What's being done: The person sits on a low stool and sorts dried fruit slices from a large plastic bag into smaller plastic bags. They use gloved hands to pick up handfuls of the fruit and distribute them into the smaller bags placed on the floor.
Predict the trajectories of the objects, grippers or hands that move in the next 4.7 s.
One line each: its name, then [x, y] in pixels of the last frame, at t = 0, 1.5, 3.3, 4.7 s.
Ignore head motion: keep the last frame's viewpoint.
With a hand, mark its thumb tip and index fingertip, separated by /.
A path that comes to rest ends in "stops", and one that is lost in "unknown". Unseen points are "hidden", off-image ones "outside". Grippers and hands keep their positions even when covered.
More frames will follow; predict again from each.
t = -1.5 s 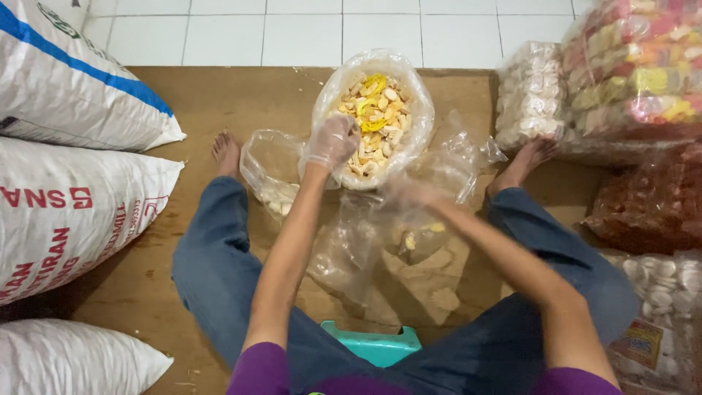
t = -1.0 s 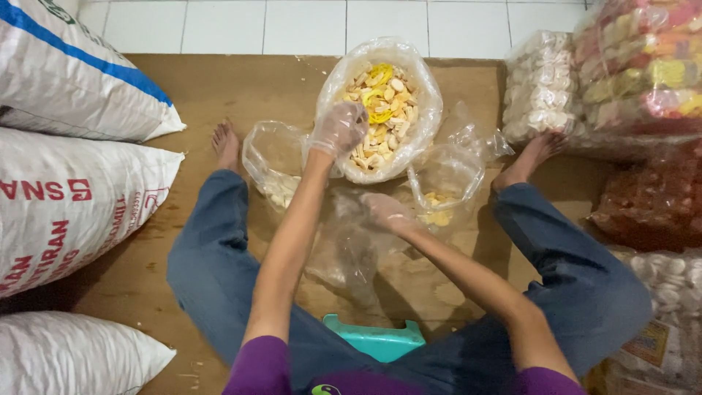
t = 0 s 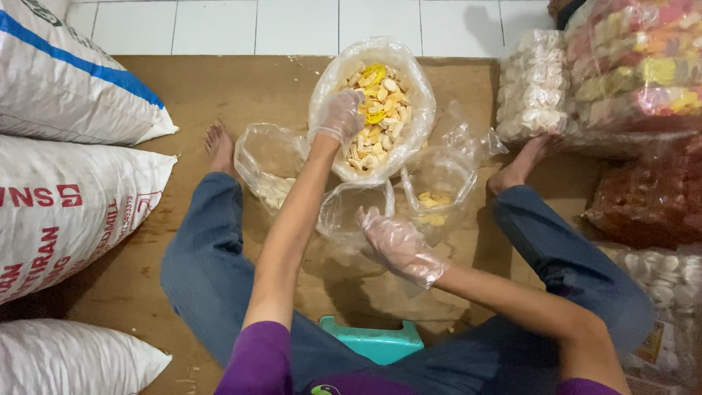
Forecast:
left hand: [361, 120]/[358, 108] [406, 114]/[406, 111] [372, 89]/[374, 92] [432, 166]/[432, 159]
right hand: [370, 242]/[370, 209] [408, 120]/[409, 120] [382, 96]/[390, 98] [449, 164]/[457, 162]

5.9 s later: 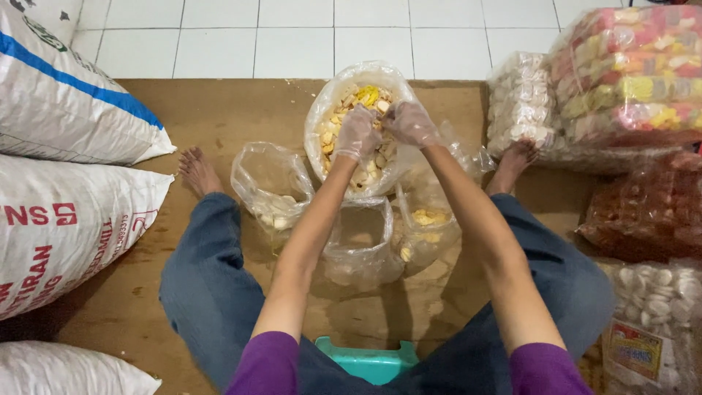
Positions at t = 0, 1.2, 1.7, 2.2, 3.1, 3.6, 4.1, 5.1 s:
left hand: [381, 124]/[375, 120] [409, 171]/[403, 169] [357, 160]/[358, 157] [358, 155]/[358, 145] [411, 172]/[406, 169] [427, 209]/[427, 203] [379, 158]/[374, 151] [395, 141]/[394, 146]
right hand: [381, 124]/[386, 127] [431, 187]/[441, 184] [382, 169]/[386, 169] [375, 143]/[378, 153] [413, 176]/[411, 172] [435, 205]/[432, 199] [410, 147]/[414, 148] [401, 143]/[410, 144]

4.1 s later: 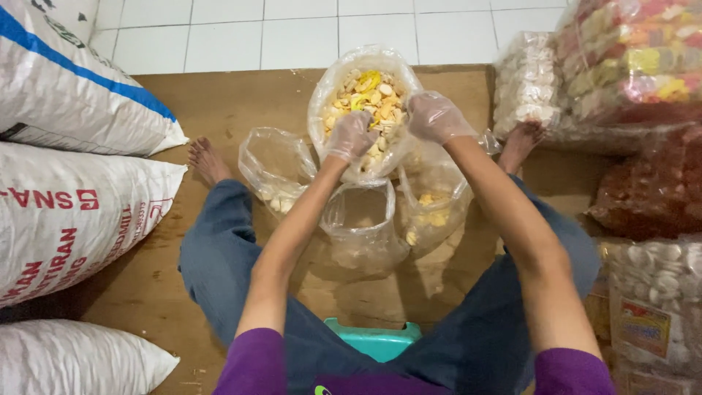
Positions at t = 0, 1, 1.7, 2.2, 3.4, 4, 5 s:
left hand: [377, 137]/[373, 131] [392, 120]/[392, 125] [435, 189]/[432, 184] [411, 155]/[408, 152] [385, 112]/[383, 113] [434, 150]/[433, 149] [341, 125]/[344, 126]
right hand: [407, 125]/[411, 127] [397, 120]/[406, 122] [444, 184]/[450, 178] [418, 154]/[434, 152] [384, 110]/[387, 118] [442, 149]/[444, 149] [367, 132]/[372, 132]

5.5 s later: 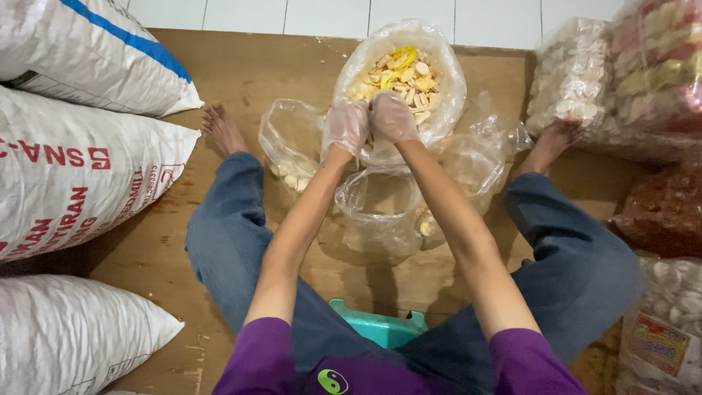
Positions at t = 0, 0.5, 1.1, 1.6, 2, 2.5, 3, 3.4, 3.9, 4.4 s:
handful of yellow dried fruit slices: hidden hidden hidden hidden hidden hidden [399, 83] [453, 149] [475, 174] hidden
left hand: [361, 113]/[362, 117] [400, 112]/[398, 116] [470, 170]/[463, 172] [403, 112]/[402, 109] [376, 97]/[375, 83] [373, 94]/[371, 78] [390, 84]/[391, 89] [445, 148]/[450, 143] [462, 179]/[467, 172] [426, 143]/[424, 140]
right hand: [367, 114]/[372, 118] [404, 105]/[412, 114] [487, 179]/[492, 173] [438, 120]/[438, 123] [397, 98]/[398, 101] [386, 99]/[390, 102] [393, 85]/[395, 103] [456, 150]/[455, 151] [481, 183]/[484, 179] [451, 165]/[453, 162]

